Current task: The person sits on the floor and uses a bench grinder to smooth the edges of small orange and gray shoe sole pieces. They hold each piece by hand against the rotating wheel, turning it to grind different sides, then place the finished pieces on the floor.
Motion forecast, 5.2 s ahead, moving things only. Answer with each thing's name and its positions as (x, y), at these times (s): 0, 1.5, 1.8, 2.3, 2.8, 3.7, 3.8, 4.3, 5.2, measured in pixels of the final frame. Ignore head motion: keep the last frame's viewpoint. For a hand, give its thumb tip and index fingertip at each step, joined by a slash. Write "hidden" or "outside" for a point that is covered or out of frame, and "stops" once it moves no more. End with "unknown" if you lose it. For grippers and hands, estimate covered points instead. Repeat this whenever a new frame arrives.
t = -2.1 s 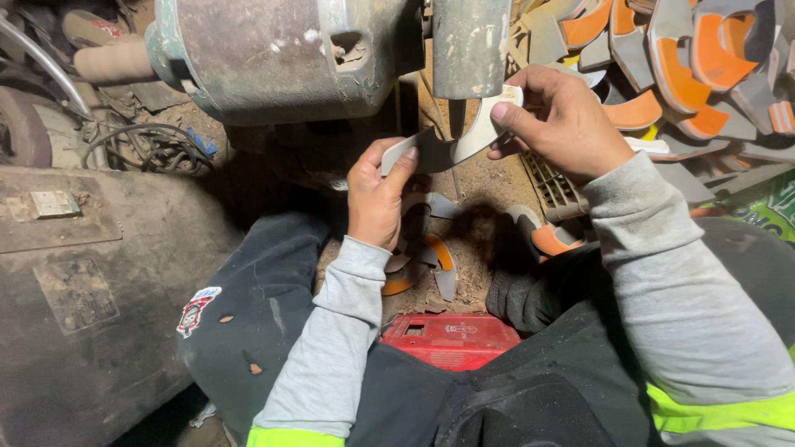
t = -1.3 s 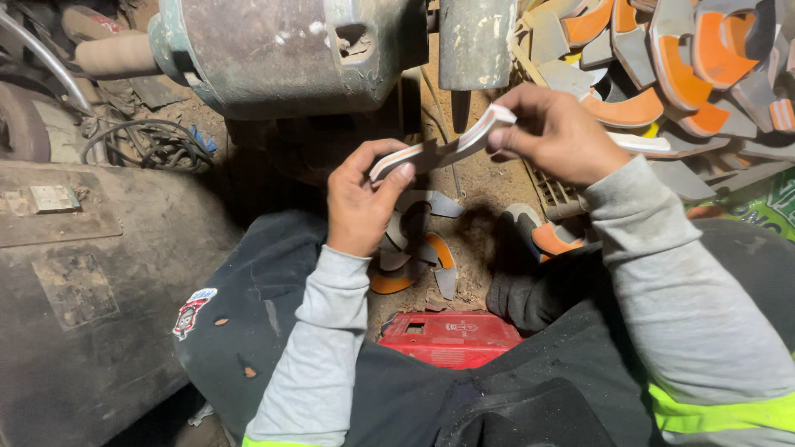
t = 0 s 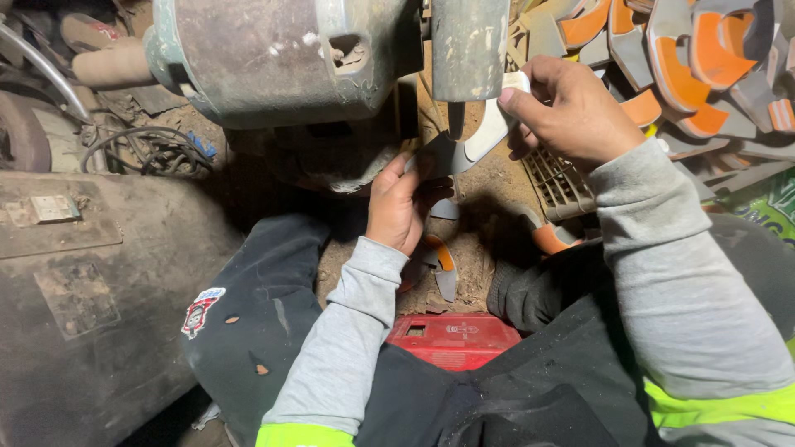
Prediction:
gray and white curved sole piece: (465, 154) (457, 154) (463, 148) (449, 159) (425, 175) (462, 148) (458, 149) (443, 172) (466, 145)
left hand: (422, 164)/(432, 151) (415, 162)/(431, 157) (431, 159)/(453, 155) (412, 167)/(430, 165) (396, 171)/(402, 167) (439, 159)/(458, 152) (432, 162)/(449, 157) (409, 179)/(417, 180) (444, 156)/(465, 151)
right hand: (501, 96)/(508, 108) (498, 116)/(503, 125) (505, 86)/(513, 104) (482, 115)/(486, 125) (472, 175)/(472, 173) (505, 88)/(512, 99) (499, 99)/(504, 106) (475, 149)/(489, 161) (507, 91)/(514, 96)

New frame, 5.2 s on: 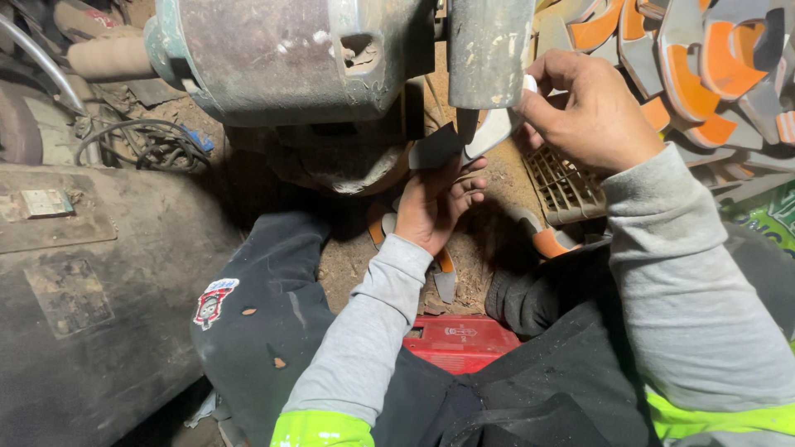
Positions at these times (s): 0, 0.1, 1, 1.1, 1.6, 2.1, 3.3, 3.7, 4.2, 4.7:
gray and white curved sole piece: (471, 148) (471, 148) (431, 181) (432, 176) (470, 148) (459, 148) (465, 154) (473, 149) (466, 148) (443, 173)
left hand: (447, 158)/(469, 153) (448, 157)/(469, 150) (404, 179)/(411, 177) (406, 183)/(409, 171) (445, 167)/(455, 155) (438, 164)/(449, 158) (432, 163)/(449, 157) (445, 158)/(467, 151) (436, 159)/(457, 151) (406, 169)/(416, 169)
right hand: (515, 95)/(521, 100) (513, 90)/(520, 97) (479, 179)/(482, 175) (479, 183)/(478, 170) (517, 109)/(521, 108) (504, 106)/(501, 98) (518, 111)/(525, 117) (529, 92)/(530, 103) (512, 101)/(511, 105) (480, 155)/(494, 161)

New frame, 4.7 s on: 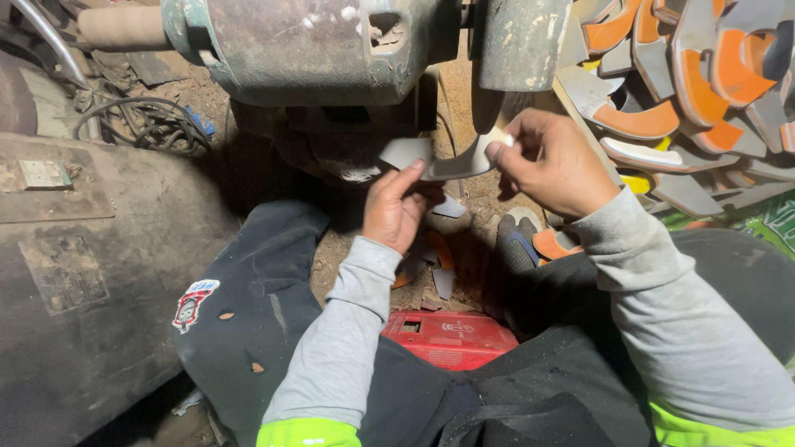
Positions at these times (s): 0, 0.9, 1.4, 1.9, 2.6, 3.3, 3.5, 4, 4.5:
gray and white curved sole piece: (450, 168) (481, 143) (461, 152) (441, 171) (481, 141) (438, 175) (439, 176) (448, 172) (458, 147)
left hand: (413, 161)/(423, 163) (457, 152)/(469, 143) (429, 161)/(438, 162) (415, 166)/(421, 161) (458, 145)/(470, 135) (412, 171)/(419, 166) (418, 192)/(421, 169) (422, 163)/(427, 156) (422, 144)/(430, 149)
right hand: (489, 150)/(503, 158) (539, 93)/(546, 96) (505, 120)/(511, 120) (491, 171)/(497, 167) (535, 82)/(540, 89) (490, 167)/(494, 164) (493, 188)/(489, 171) (502, 168)/(501, 163) (506, 122)/(509, 124)

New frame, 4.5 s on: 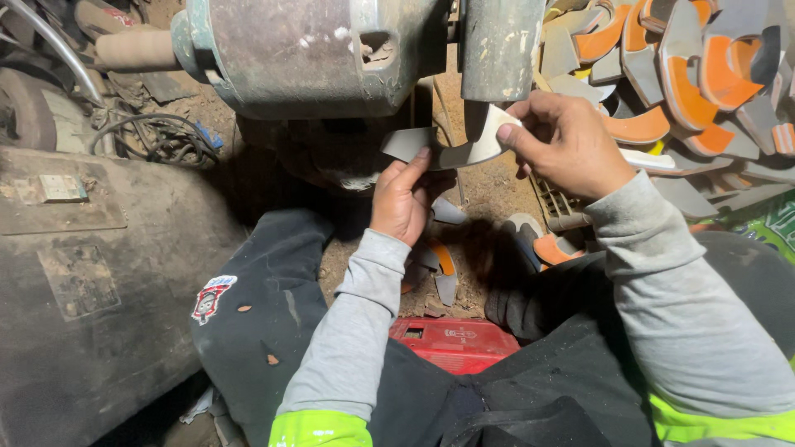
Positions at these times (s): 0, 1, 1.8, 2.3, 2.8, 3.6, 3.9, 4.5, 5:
gray and white curved sole piece: (456, 155) (516, 188) (528, 164) (520, 183) (499, 200) (500, 178) (579, 187) (743, 123) (724, 30)
left hand: (421, 152)/(429, 158) (480, 223)/(476, 211) (542, 202)/(553, 192) (518, 234)/(519, 222) (454, 193)/(452, 183) (454, 195)/(449, 183) (441, 221)/(437, 211) (432, 246)/(429, 237) (421, 250)/(419, 241)
right hand: (500, 130)/(504, 132) (535, 151)/(529, 134) (495, 115)/(483, 97) (500, 166)/(488, 151) (541, 183)/(537, 173) (548, 186)/(545, 165) (581, 160)/(579, 142) outside (751, 87)/(742, 86)

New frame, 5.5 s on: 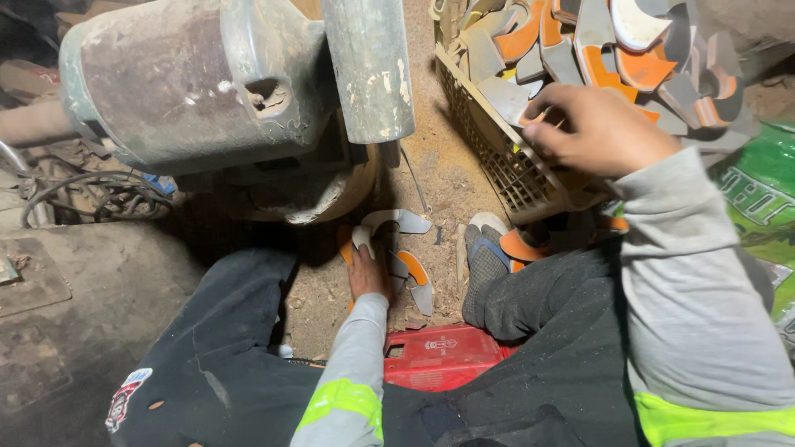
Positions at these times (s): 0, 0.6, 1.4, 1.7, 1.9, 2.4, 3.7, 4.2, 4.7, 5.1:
gray and white sole piece with orange-striped edge: (361, 240) (462, 184) (449, 168) (455, 161) (454, 165) (456, 171) (454, 162) (439, 157) (433, 158) (424, 166)
left hand: (381, 250)/(379, 239) (481, 206)/(462, 169) (488, 195)/(498, 188) (487, 183)/(500, 179) (491, 193)/(502, 190) (496, 196)/(503, 192) (511, 190)/(481, 176) (520, 175)/(509, 160) (514, 191)/(514, 177) (483, 203)/(489, 183)
right hand: (530, 131)/(534, 115) (469, 156)/(486, 169) (426, 117)/(423, 116) (428, 105)/(415, 93) (426, 117)/(419, 108) (429, 122)/(417, 113) (436, 159)/(450, 135) (438, 158)/(443, 134) (429, 148)/(445, 131) (433, 135)/(439, 120)

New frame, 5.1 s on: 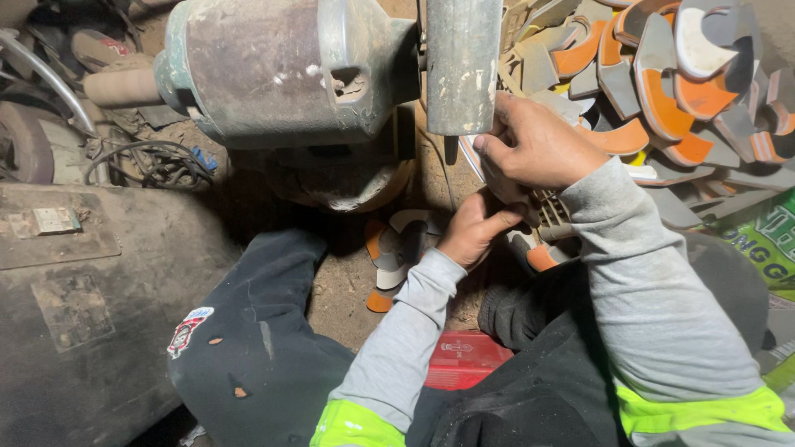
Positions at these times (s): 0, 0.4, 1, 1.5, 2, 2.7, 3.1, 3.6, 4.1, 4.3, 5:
gray and white sole piece with orange-striped edge: (478, 166) (475, 172) (473, 162) (468, 150) (473, 170) (510, 175) (484, 162) (474, 167) (472, 149) (471, 154) (504, 180)
left hand: (518, 212)/(524, 194) (489, 202)/(497, 201) (474, 179)/(489, 188) (468, 165)/(481, 173) (488, 202)/(497, 210) (527, 226)/(508, 210) (538, 215)/(539, 192) (483, 190)/(494, 193) (465, 158)/(483, 162) (468, 173)/(479, 176) (555, 233)/(562, 215)
right hand: (480, 140)/(485, 126) (480, 132)/(474, 108) (466, 119)/(468, 102) (449, 109)/(457, 83) (468, 134)/(477, 113) (525, 175)/(497, 145) (478, 155)/(480, 137) (468, 133)/(465, 100) (455, 110)/(465, 83) (457, 114)/(463, 88) (499, 182)/(502, 139)

